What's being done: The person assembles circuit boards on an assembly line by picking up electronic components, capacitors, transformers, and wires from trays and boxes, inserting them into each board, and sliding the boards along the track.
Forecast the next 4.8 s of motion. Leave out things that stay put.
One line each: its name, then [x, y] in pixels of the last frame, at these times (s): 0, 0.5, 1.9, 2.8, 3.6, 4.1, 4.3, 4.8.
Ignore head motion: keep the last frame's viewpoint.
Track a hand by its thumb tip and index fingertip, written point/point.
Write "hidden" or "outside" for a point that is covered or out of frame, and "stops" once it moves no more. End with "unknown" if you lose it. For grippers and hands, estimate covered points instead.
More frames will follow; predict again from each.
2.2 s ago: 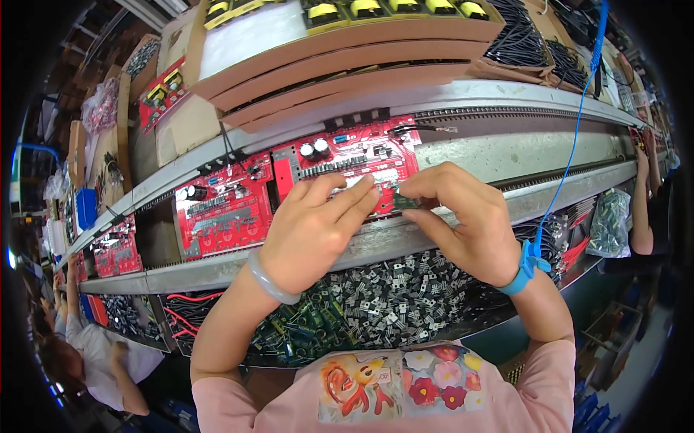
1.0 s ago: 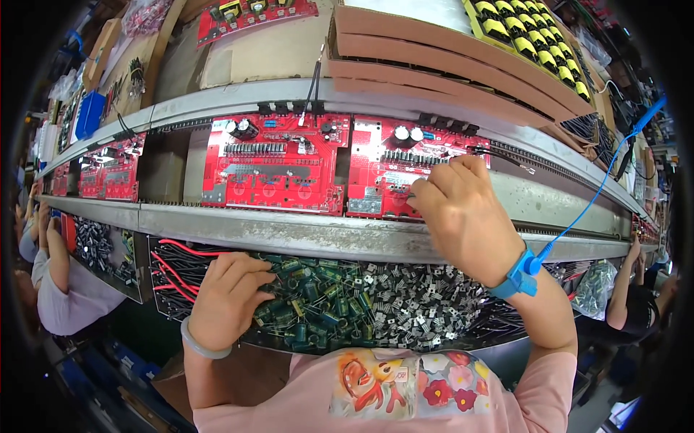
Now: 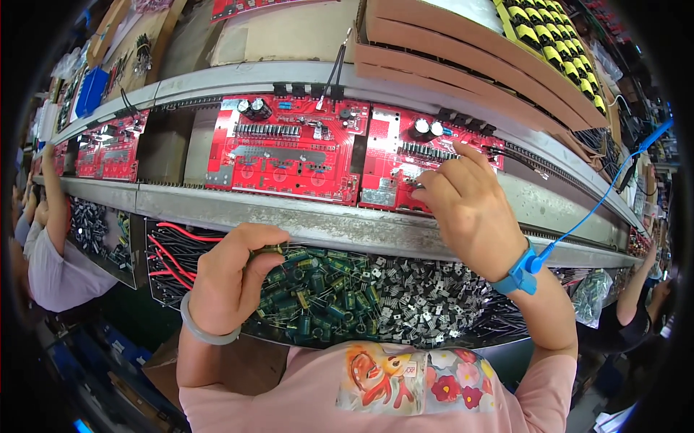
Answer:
green capacitor: [269, 250] [293, 222] hidden hidden hidden hidden hidden hidden
yellow transformer: hidden hidden hidden outside outside [424, 155] [431, 167] [428, 177]
yellow transformer: hidden hidden hidden hidden hidden hidden [595, 113] [493, 207]
yellow transformer: hidden hidden hidden hidden hidden [605, 40] [618, 175] [534, 226]
left hand: [272, 258]/[283, 236] [296, 229]/[301, 205] [395, 166]/[395, 152] [390, 173]/[393, 156] outside [411, 171]/[415, 132] [409, 182]/[436, 149] [396, 189]/[427, 167]
right hand: [424, 199]/[426, 187] [420, 204]/[422, 194] [424, 210]/[418, 200] [446, 193]/[461, 182] [481, 14]/[487, 11] unknown

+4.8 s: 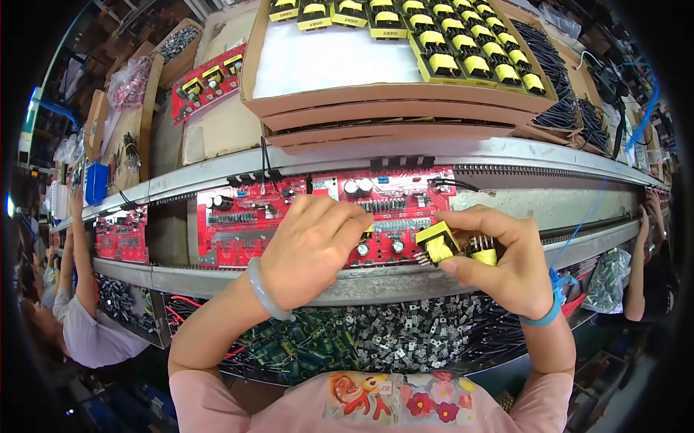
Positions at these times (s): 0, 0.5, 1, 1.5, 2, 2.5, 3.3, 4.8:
yellow transformer: [368, 229] [356, 224] [358, 225] [373, 226] [389, 227] [383, 226] stops
yellow transformer: [437, 242] [411, 225] [397, 226] [413, 224] stops
yellow transformer: [483, 252] [471, 243] [460, 235] [451, 228] [457, 220] [444, 220] [444, 223] [449, 221]
left hand: [346, 246]/[365, 221] [346, 247]/[371, 218] [346, 250]/[375, 219] [351, 243]/[377, 220] [363, 245]/[389, 220] [196, 324]/[204, 314] [153, 313]/[156, 303] [381, 243]/[366, 237]
right hand: [444, 267]/[440, 217] [427, 241]/[412, 213] [420, 236]/[400, 215] [441, 239]/[431, 213] [469, 238]/[458, 203] [464, 231]/[443, 204] [464, 227]/[444, 208] [551, 310]/[548, 302]

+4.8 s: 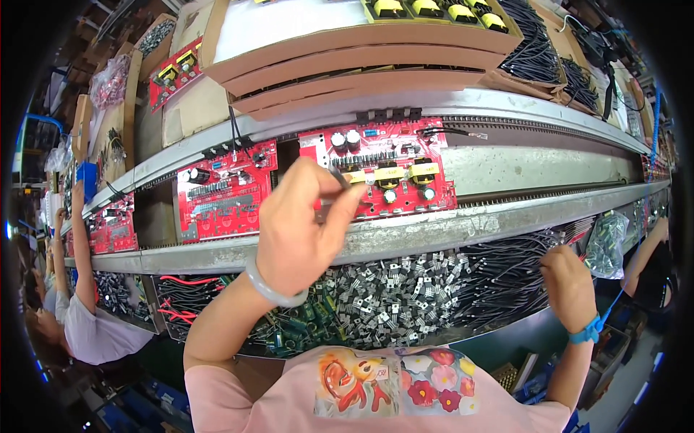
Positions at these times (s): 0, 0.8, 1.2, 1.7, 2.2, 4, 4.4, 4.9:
black wire: [339, 179] [322, 194] [356, 179] [374, 157] [342, 148] [330, 164] [333, 166] [337, 174]
black wire: hidden [455, 200] [345, 221] [379, 249] [379, 249] [340, 160] [344, 163] [370, 183]
left hand: [351, 197]/[333, 191] [344, 203]/[344, 190] [327, 200]/[342, 185] [326, 154]/[345, 126] [316, 142]/[326, 136] [310, 152]/[319, 142] [312, 152]/[321, 142] [286, 158]/[316, 130]
right hand: [546, 271]/[542, 262] [462, 203]/[471, 187] [384, 202]/[379, 180] [389, 176]/[386, 154] [368, 173]/[370, 158] [349, 196]/[353, 182] [350, 195]/[356, 185] [304, 249]/[305, 229]

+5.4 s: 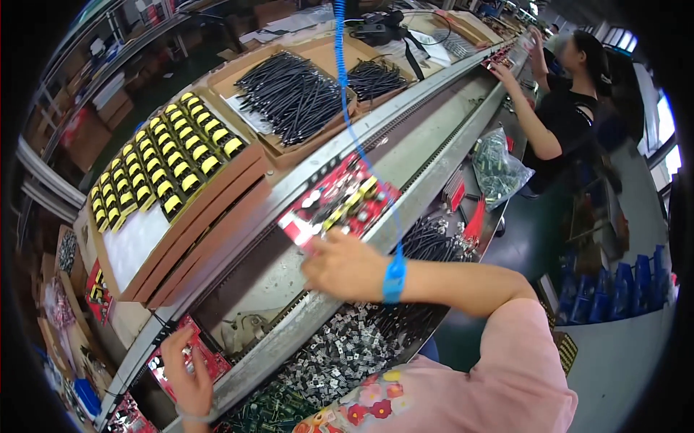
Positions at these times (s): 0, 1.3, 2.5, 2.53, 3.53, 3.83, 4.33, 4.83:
red circuit board: [338, 206] [374, 167] [374, 167] [374, 167] [374, 167] [374, 167] [374, 167] hidden
red circuit board: [193, 357] [238, 313] [245, 306] stops
small metal clip: hidden hidden hidden hidden [320, 370] [274, 338] [280, 312] [279, 314]
left hand: [196, 353]/[193, 335] [235, 370]/[205, 351] [312, 374]/[308, 362] [312, 373]/[310, 361] [315, 376]/[317, 366] [280, 346]/[278, 333] [275, 317]/[273, 312] [276, 317]/[272, 316]
right hand: [311, 287]/[317, 277] [354, 371]/[329, 372] [303, 293]/[275, 277] [301, 293]/[274, 279] [287, 302]/[269, 299] [307, 330]/[291, 326] [352, 358]/[332, 354] [345, 365]/[326, 359]

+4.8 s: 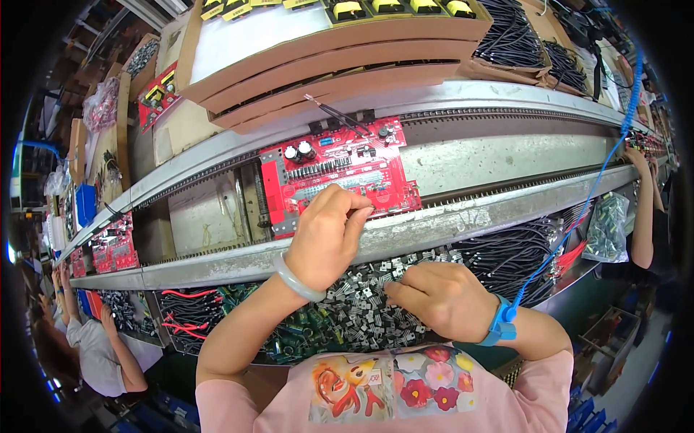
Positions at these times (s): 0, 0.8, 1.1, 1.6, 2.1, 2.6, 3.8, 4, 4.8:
small metal clip: hidden [350, 279] [340, 285] [341, 286] [326, 238] [339, 218] hidden hidden hidden
left hand: [366, 211]/[363, 206] [336, 272]/[344, 264] [339, 290]/[340, 281] [336, 291]/[339, 269] [323, 249]/[325, 236] [332, 224]/[335, 212] [326, 241]/[334, 222] [295, 246]/[297, 230] [296, 234]/[299, 223]
right hand: [403, 307]/[391, 289] [377, 219]/[379, 215] [374, 214]/[373, 213] [377, 213]/[374, 211] [373, 223]/[367, 219] [360, 318]/[358, 309] [380, 282]/[349, 271] [352, 228]/[331, 213] [335, 210]/[328, 199]

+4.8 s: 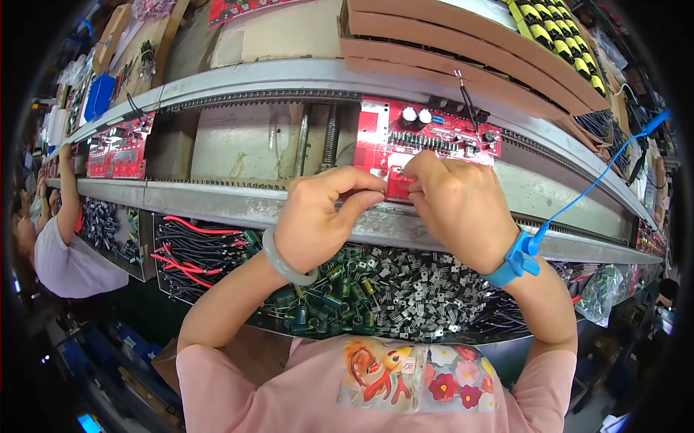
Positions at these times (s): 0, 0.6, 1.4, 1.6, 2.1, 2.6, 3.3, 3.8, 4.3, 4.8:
green capacitor: hidden hidden hidden hidden hidden hidden [496, 197] [482, 194] [481, 192] [474, 198]
green capacitor: hidden hidden hidden hidden hidden hidden hidden [301, 264] [397, 221] [424, 186]
left hand: [371, 199]/[379, 189] [383, 198]/[390, 190] [380, 198]/[386, 192] [379, 198]/[385, 192] [375, 206]/[390, 194] [299, 292]/[330, 271] [276, 271]/[286, 246] [304, 271]/[320, 241] [390, 233]/[396, 205] [415, 199]/[424, 177]
right hand: [422, 189]/[422, 177] [375, 314]/[360, 298] [355, 307]/[346, 292] [353, 314]/[341, 297] [347, 308]/[348, 297] [364, 291]/[358, 283] [490, 202]/[493, 190] [493, 208]/[489, 197] [484, 204]/[486, 189] [475, 208]/[477, 191]

